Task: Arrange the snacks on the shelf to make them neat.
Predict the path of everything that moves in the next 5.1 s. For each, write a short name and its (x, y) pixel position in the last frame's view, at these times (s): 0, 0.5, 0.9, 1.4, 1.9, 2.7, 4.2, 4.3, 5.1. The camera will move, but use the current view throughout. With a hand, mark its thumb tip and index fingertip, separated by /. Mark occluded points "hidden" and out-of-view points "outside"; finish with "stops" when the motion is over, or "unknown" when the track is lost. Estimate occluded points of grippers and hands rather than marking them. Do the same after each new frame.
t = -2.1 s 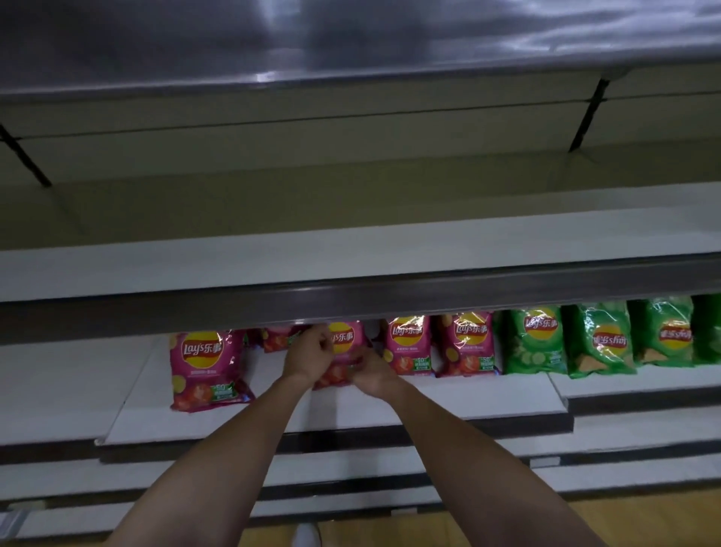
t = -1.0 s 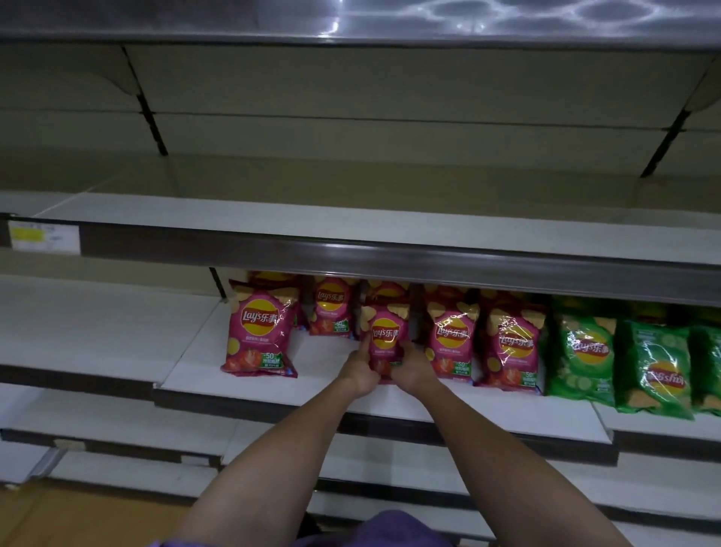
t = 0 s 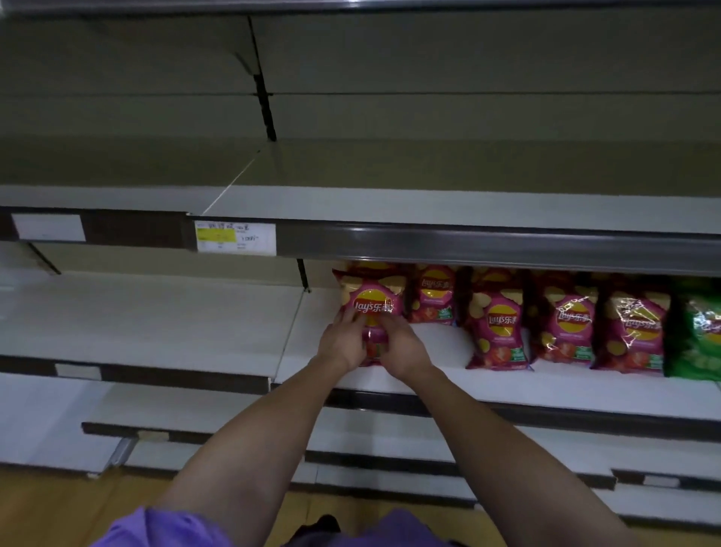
large pink Lay's chip bag: (372, 315) (366, 315) (365, 315) (367, 314) (370, 316) (369, 326) (376, 328) (378, 329) (379, 313)
left hand: (372, 342)/(366, 314) (351, 356)/(360, 315) (346, 351)/(359, 321) (341, 360)/(357, 344) (357, 346)/(370, 303) (376, 328)/(364, 321) (385, 329)/(357, 310) (385, 333)/(358, 313) (369, 305)/(361, 297)
right hand: (377, 343)/(376, 315) (375, 357)/(367, 314) (370, 337)/(368, 316) (371, 353)/(365, 331) (383, 354)/(377, 308) (365, 333)/(388, 309) (401, 308)/(401, 316) (401, 312)/(400, 316) (406, 302)/(400, 304)

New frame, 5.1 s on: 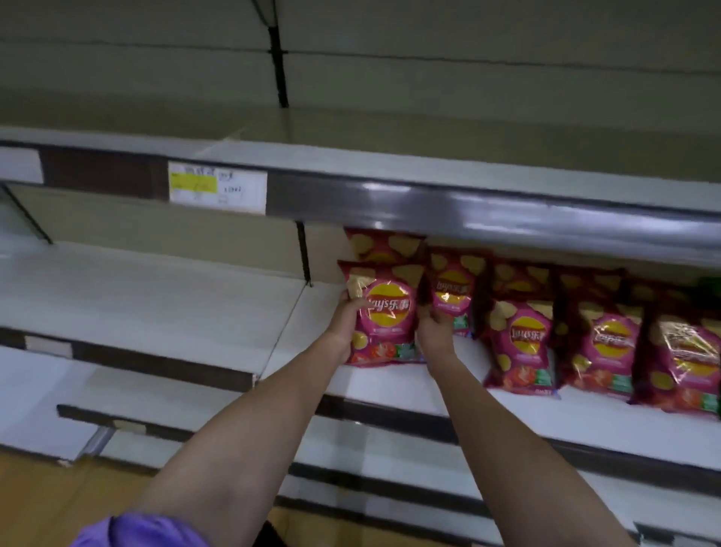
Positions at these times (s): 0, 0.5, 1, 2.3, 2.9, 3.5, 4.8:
left hand: (375, 303)/(367, 294) (374, 285)/(380, 290) (369, 278)/(370, 280) (452, 310)/(440, 293) (482, 324)/(482, 326) (502, 335)/(496, 337) (519, 324)/(495, 302)
right hand: (418, 304)/(410, 306) (410, 283)/(398, 289) (417, 288)/(419, 290) (470, 311)/(474, 296) (528, 316)/(523, 306) (550, 337)/(569, 329) (542, 336)/(557, 329)

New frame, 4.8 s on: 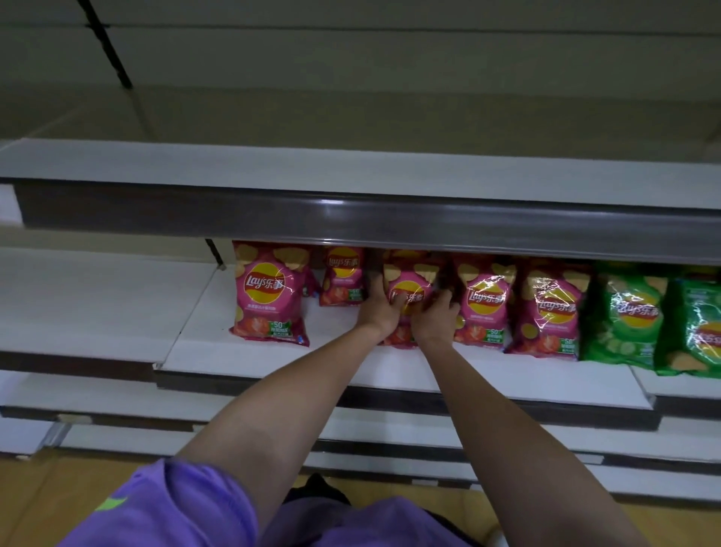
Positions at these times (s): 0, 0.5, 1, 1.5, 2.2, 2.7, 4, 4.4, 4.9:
left hand: (402, 292)/(384, 273) (444, 299)/(443, 303) (474, 322)/(466, 293) (480, 327)/(468, 293) (559, 333)/(533, 292) (566, 346)/(565, 314) (628, 335)/(610, 296) outside (691, 337)/(660, 307)
right hand: (421, 302)/(438, 293) (481, 307)/(489, 302) (505, 323)/(498, 310) (512, 321)/(506, 308) (552, 337)/(559, 300) (607, 334)/(604, 334) (674, 344)/(656, 311) outside outside

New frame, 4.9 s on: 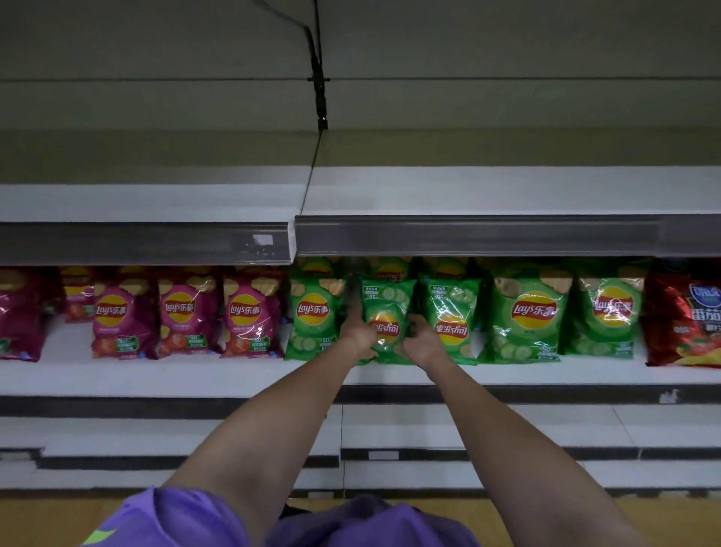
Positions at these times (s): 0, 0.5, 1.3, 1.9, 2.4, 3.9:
green Lay's chip bag: (385, 319) (387, 318) (373, 328) (377, 315) (389, 312) (390, 312)
left hand: (377, 330)/(366, 305) (384, 341)/(373, 305) (368, 344)/(354, 308) (361, 306)/(331, 281) (381, 330)/(370, 293) (456, 347)/(438, 324)
right hand: (398, 348)/(405, 319) (398, 342)/(403, 322) (394, 345)/(405, 319) (375, 312)/(397, 304) (392, 312)/(408, 298) (458, 338)/(471, 316)

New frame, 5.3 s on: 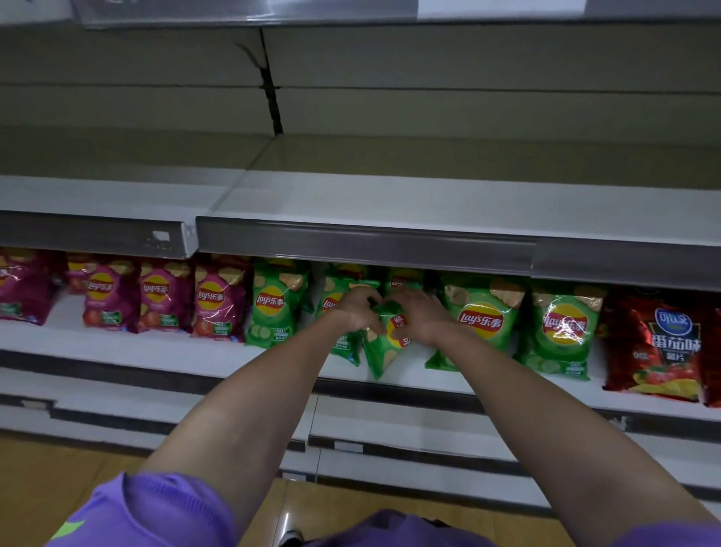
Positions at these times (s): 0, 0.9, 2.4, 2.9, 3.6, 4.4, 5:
green Lay's chip bag: (342, 310) (342, 310) (343, 312) (341, 315) (336, 309) (336, 308) (328, 310)
green Lay's chip bag: (389, 334) (407, 321) (404, 325) (400, 320) (396, 312) (394, 311) (386, 314)
left hand: (384, 336)/(380, 305) (402, 331)/(387, 314) (336, 324)/(331, 288) (348, 317)/(321, 295) (328, 311)/(325, 286) (328, 334)/(349, 319) (256, 327)/(267, 327)
right hand: (394, 336)/(386, 299) (413, 310)/(421, 310) (398, 320)/(427, 297) (388, 326)/(423, 300) (392, 312)/(416, 310) (386, 319)/(385, 320) (293, 320)/(291, 325)

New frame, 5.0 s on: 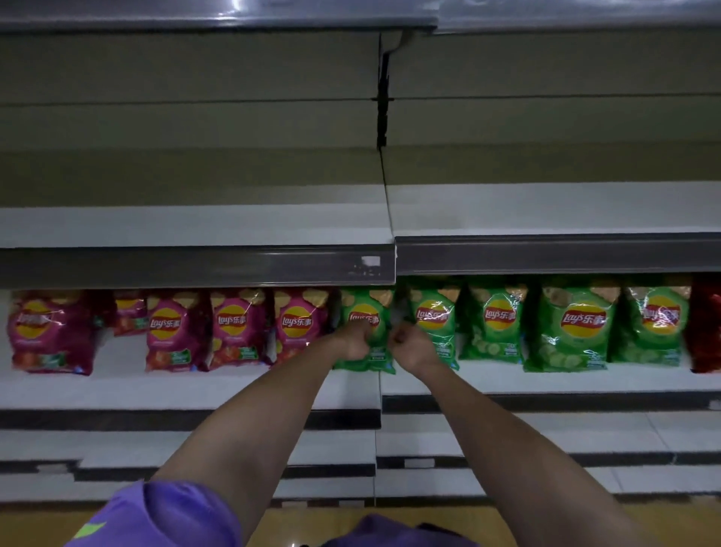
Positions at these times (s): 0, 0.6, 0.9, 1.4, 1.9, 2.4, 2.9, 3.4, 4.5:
green Lay's chip bag: (655, 323) (655, 323) (655, 323) (655, 323) (655, 323) (658, 319) (653, 323) (658, 321) (690, 320)
left hand: (356, 350)/(367, 348) (375, 338)/(372, 338) (422, 337)/(420, 339) (571, 346)/(568, 356) (578, 329)/(594, 329) (665, 334)/(682, 337) (647, 309)/(634, 299) (659, 322)/(625, 311) outside
right hand: (395, 338)/(395, 344) (423, 337)/(420, 328) (492, 343)/(488, 338) (616, 356)/(609, 351) (677, 358)/(667, 350) (709, 349)/(699, 344) (683, 336)/(676, 322) (685, 345)/(662, 324) outside

